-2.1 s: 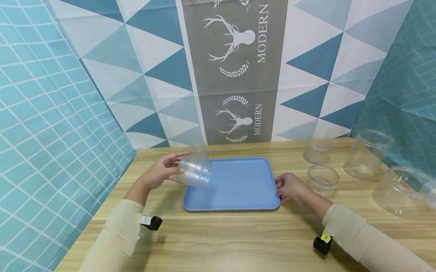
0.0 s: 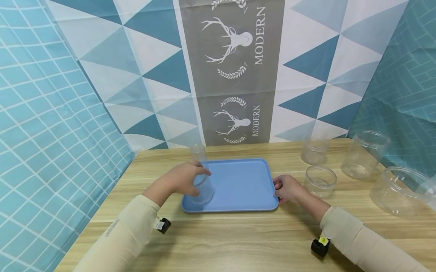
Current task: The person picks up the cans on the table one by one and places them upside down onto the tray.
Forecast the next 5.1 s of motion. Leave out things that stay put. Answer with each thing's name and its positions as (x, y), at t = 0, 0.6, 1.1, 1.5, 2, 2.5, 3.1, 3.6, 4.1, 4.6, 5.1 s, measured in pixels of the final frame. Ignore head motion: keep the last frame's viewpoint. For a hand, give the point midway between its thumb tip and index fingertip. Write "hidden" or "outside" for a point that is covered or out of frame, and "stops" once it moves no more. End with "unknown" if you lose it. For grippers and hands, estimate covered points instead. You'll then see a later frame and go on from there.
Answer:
left hand: (200, 184) (200, 185) (198, 184) (199, 183) (210, 182) (218, 180) (226, 175) (233, 174) (241, 173) (247, 176) (249, 174)
right hand: (272, 192) (272, 192) (271, 192) (271, 192) (273, 190) (274, 183) (286, 183) (295, 178) (304, 177) (305, 177) (307, 180)

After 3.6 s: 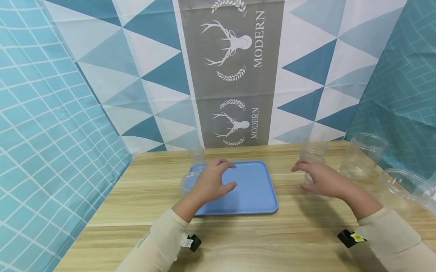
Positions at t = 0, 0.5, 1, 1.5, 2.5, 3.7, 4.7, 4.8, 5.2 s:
short clear plastic can: (319, 184) (319, 184) (318, 183) (317, 183) (315, 183) (299, 176) (291, 171) (290, 171) (286, 170)
left hand: (233, 176) (241, 176) (247, 178) (248, 176) (252, 175) (250, 169) (250, 162) stops
right hand: (294, 180) (304, 178) (304, 179) (307, 182) (306, 181) (295, 174) (288, 171) stops

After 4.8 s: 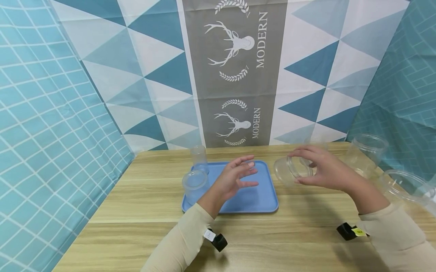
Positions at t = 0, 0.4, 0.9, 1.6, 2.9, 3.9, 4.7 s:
short clear plastic can: (291, 171) (287, 169) (283, 169) (269, 174) (259, 168) (242, 148) (235, 142)
left hand: (251, 161) (250, 161) (253, 163) (254, 165) (245, 162) (229, 140) (225, 131)
right hand: (289, 170) (288, 168) (282, 169) (269, 174) (281, 155) (272, 181) (271, 187)

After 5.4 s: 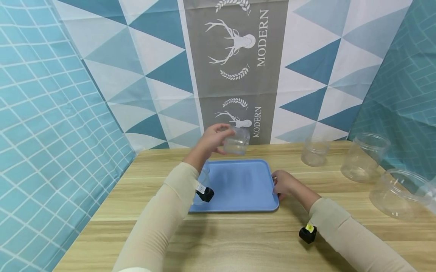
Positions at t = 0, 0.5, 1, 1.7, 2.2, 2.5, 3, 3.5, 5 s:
short clear plastic can: (236, 141) (236, 146) (232, 154) (227, 161) (225, 166) stops
left hand: (230, 129) (234, 135) (235, 146) (231, 155) (229, 160) (229, 163) (228, 165) (233, 161) (258, 164)
right hand: (272, 187) (272, 187) (272, 187) (272, 188) (272, 188) (271, 188) (272, 188) (272, 188) (288, 170)

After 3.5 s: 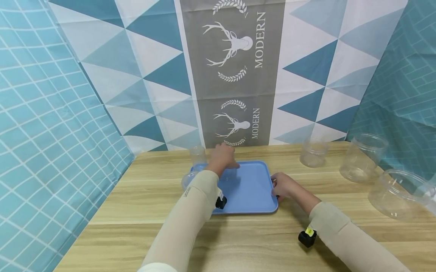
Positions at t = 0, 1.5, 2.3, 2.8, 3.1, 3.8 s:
left hand: (232, 162) (256, 165) (268, 174) (272, 184) (275, 187) (283, 195)
right hand: (271, 189) (287, 172) (298, 172) (312, 173) (320, 173) (342, 178)

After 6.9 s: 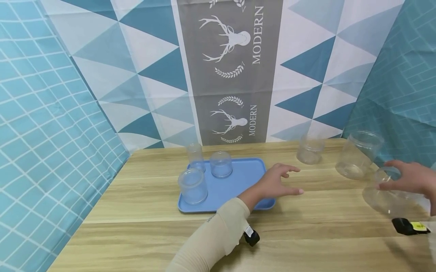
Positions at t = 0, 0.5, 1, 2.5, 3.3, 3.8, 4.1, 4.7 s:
large wide clear plastic can: hidden (385, 189) (376, 187) (335, 173) (313, 169) (304, 167) (294, 168) (276, 167)
left hand: (300, 182) (302, 181) (301, 178) (283, 172) (279, 171) (272, 167) (264, 164) (251, 160)

